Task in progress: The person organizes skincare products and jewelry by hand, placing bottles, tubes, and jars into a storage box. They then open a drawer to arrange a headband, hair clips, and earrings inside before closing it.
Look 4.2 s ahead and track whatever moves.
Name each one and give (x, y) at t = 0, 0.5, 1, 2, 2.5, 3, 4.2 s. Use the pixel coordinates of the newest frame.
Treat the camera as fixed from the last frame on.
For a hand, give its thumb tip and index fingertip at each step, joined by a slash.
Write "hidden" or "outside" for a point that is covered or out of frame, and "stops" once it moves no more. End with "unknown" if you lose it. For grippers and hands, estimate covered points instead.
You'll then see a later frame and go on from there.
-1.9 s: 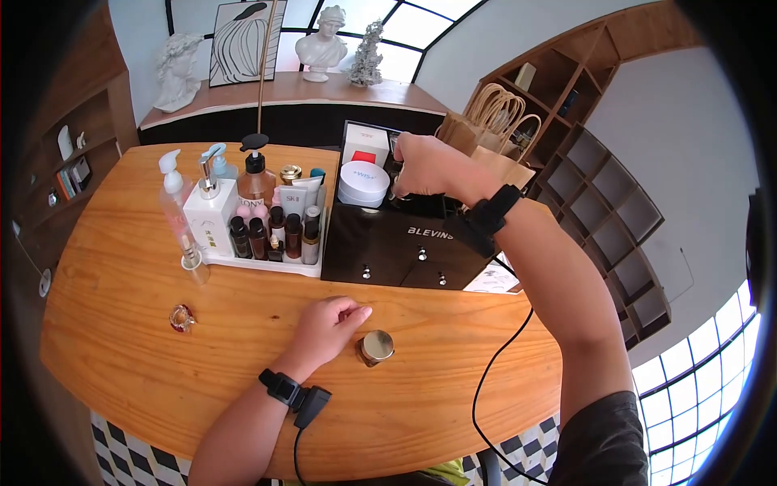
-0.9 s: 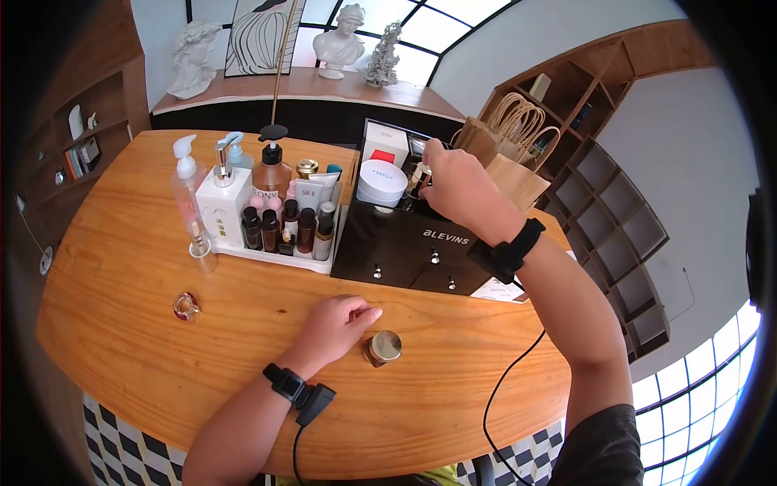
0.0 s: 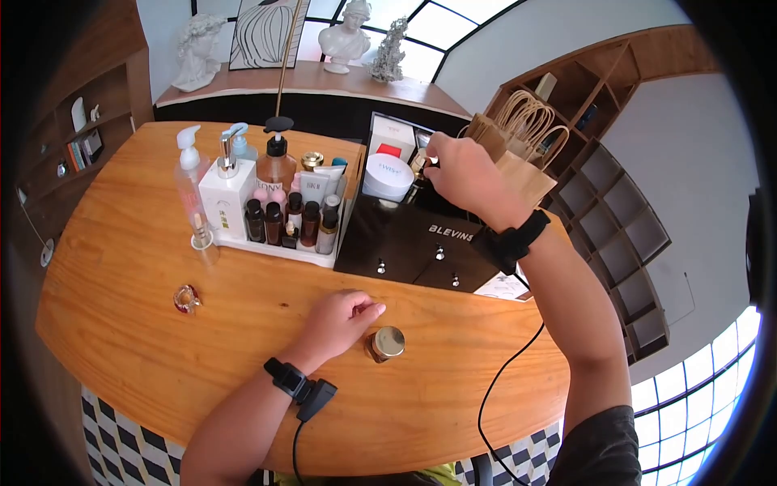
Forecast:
wide jar with flat gold lid: (386, 344) (386, 344) (378, 348) (431, 192) (427, 195) (414, 196) (416, 200)
left hand: (383, 307)/(370, 312) (379, 304)/(366, 312) (376, 301)/(367, 309) (380, 305)/(370, 309) (381, 305)/(369, 310) (381, 306)/(370, 310) (373, 293)/(367, 298)
right hand: (432, 164)/(437, 155) (390, 353)/(381, 314) (395, 349)/(376, 335) (440, 205)/(444, 186) (436, 207)/(430, 189) (412, 196)/(410, 187) (385, 360)/(381, 348)

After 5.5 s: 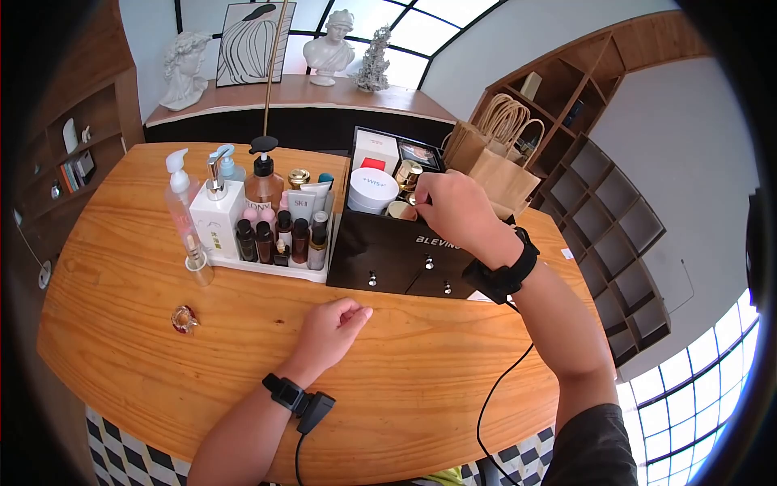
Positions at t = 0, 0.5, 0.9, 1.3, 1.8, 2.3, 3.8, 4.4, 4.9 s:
black jewelry drawer: (429, 261) (429, 261) (429, 261) (429, 261) (429, 261) (429, 261) (422, 264) (420, 275) (423, 300)
left hand: (369, 311)/(363, 317) (371, 312)/(363, 320) (370, 313)/(363, 320) (368, 315)/(363, 315) (364, 308)/(363, 310) (362, 312)/(363, 308) (363, 315)/(363, 303) (338, 295)/(345, 296) (346, 280)/(361, 278)
right hand: (423, 205)/(426, 201) (431, 204)/(424, 202) (444, 212)/(432, 204) (465, 294)/(456, 294) (465, 300)/(455, 311) (464, 305)/(447, 311) (440, 269)/(419, 284) (440, 296)/(423, 309) (445, 353)/(431, 369)

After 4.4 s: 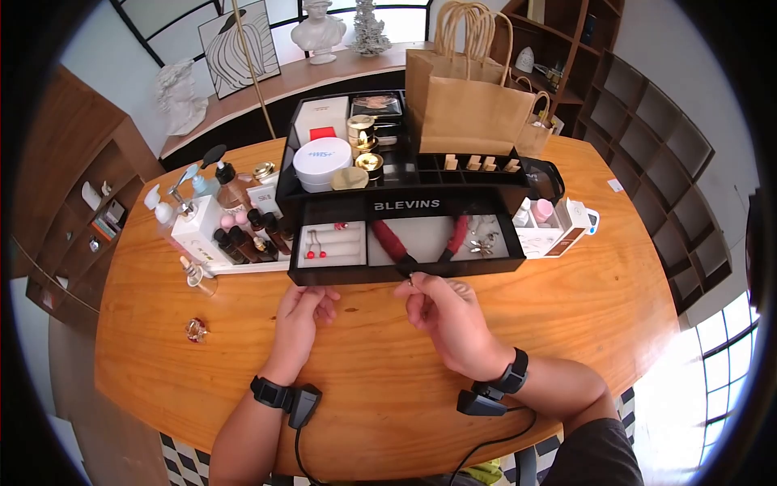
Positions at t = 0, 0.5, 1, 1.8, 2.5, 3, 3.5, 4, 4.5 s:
black jewelry drawer: (407, 245) (413, 277) (408, 337) (409, 354) (400, 353) stops
red and gold round hair claw clip: (197, 329) (197, 329) (197, 329) (197, 329) (197, 329) (195, 328) (194, 327) (389, 354) (449, 349)
left hand: (316, 285)/(327, 283) (289, 275)/(321, 266) (304, 353)/(319, 332) (327, 370)/(333, 350) (318, 359)/(294, 377) (212, 335)/(204, 327) (209, 334)/(195, 315) (388, 373)/(401, 326) (449, 370)/(468, 318)
right hand: (418, 274)/(399, 292) (427, 347)/(409, 368) (417, 429)/(411, 450) (414, 452)/(401, 438) (413, 450)/(407, 431) (426, 467)/(419, 452) (509, 264)/(500, 276) (505, 287)/(482, 291) (461, 359)/(444, 334)

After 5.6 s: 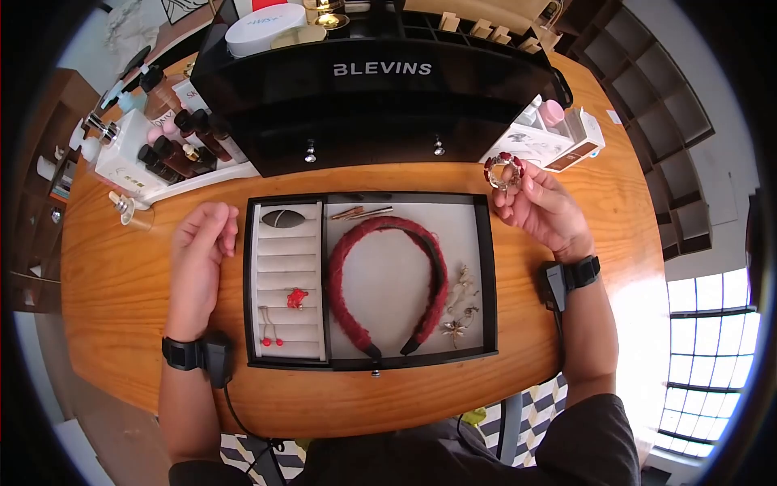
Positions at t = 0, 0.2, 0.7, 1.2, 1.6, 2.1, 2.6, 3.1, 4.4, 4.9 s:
red and gold round hair claw clip: (504, 173) (501, 177) (511, 175) (504, 183) (508, 184) (521, 188) (519, 185) (513, 200) (375, 292) hidden
left hand: (217, 205)/(232, 211) (220, 207)/(234, 212) (223, 207)/(238, 210) (228, 209)/(240, 212) (230, 210)/(241, 214) (230, 211)/(240, 215) (232, 212)/(241, 217) (245, 227)/(250, 219) (236, 213)/(245, 216) (238, 214)/(247, 216)
right hand: (525, 173)/(502, 173) (526, 173)/(502, 176) (531, 184)/(509, 177) (528, 179)/(504, 167) (517, 191)/(498, 173) (513, 199)/(503, 175) (519, 202)/(503, 169) (519, 210)/(489, 184) (363, 303)/(351, 292) (282, 334)/(276, 328)

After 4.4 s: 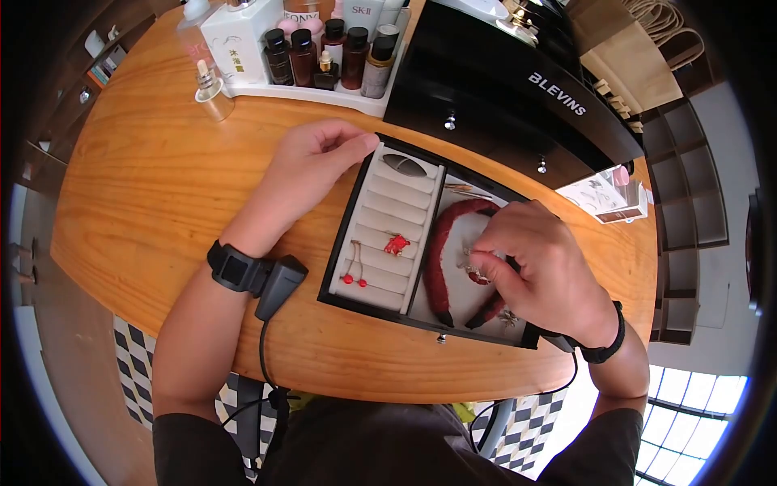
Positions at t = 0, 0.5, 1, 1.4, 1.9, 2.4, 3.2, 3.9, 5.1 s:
red bead dangling earring: (354, 267) (354, 267) (356, 272) (361, 279) (452, 217) (448, 233) (437, 229) (447, 227) (472, 208)
left hand: (373, 139)/(373, 148) (374, 141)/(371, 149) (376, 141)/(373, 150) (375, 142)/(372, 150) (434, 221)/(434, 206) (441, 262)/(440, 226) (436, 245)/(435, 231) (430, 235)/(434, 220) (422, 226)/(420, 216)
right hand: (484, 266)/(484, 252) (390, 274)/(387, 266) (380, 278)/(382, 269) (386, 270)/(388, 263) (469, 234)/(463, 224) (468, 235)/(462, 224) (472, 228)/(465, 224) (473, 215)/(467, 213) (551, 163)/(538, 151)

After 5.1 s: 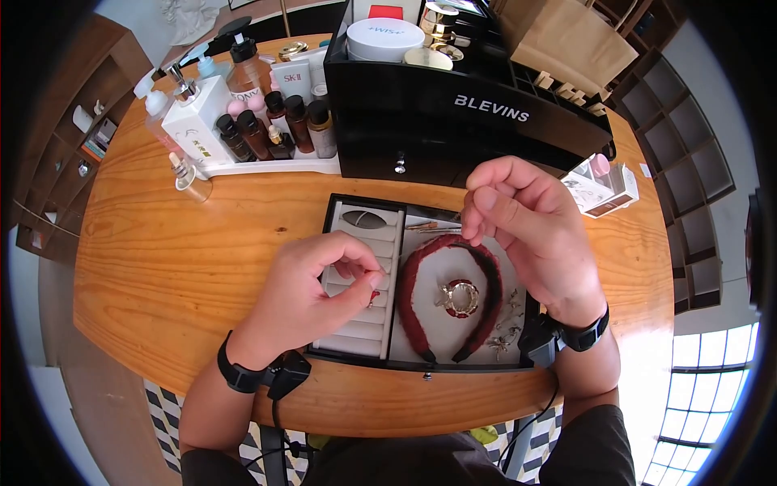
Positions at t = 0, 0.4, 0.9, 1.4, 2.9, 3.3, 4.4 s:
red bead dangling earring: (422, 253) (425, 224) (412, 235) (415, 245) (395, 288) (416, 276) (519, 276)
left hand: (375, 281)/(370, 272) (365, 264)/(364, 256) (351, 249)/(353, 239) (354, 252)/(357, 244) (363, 275)/(367, 268) (376, 281)/(383, 269) (517, 239)/(531, 259)
right hand: (483, 193)/(469, 183) (496, 193)/(481, 179) (485, 236)/(471, 230) (479, 253)/(476, 246) (419, 306)/(415, 299) (441, 276)/(437, 269) (539, 246)/(533, 228)

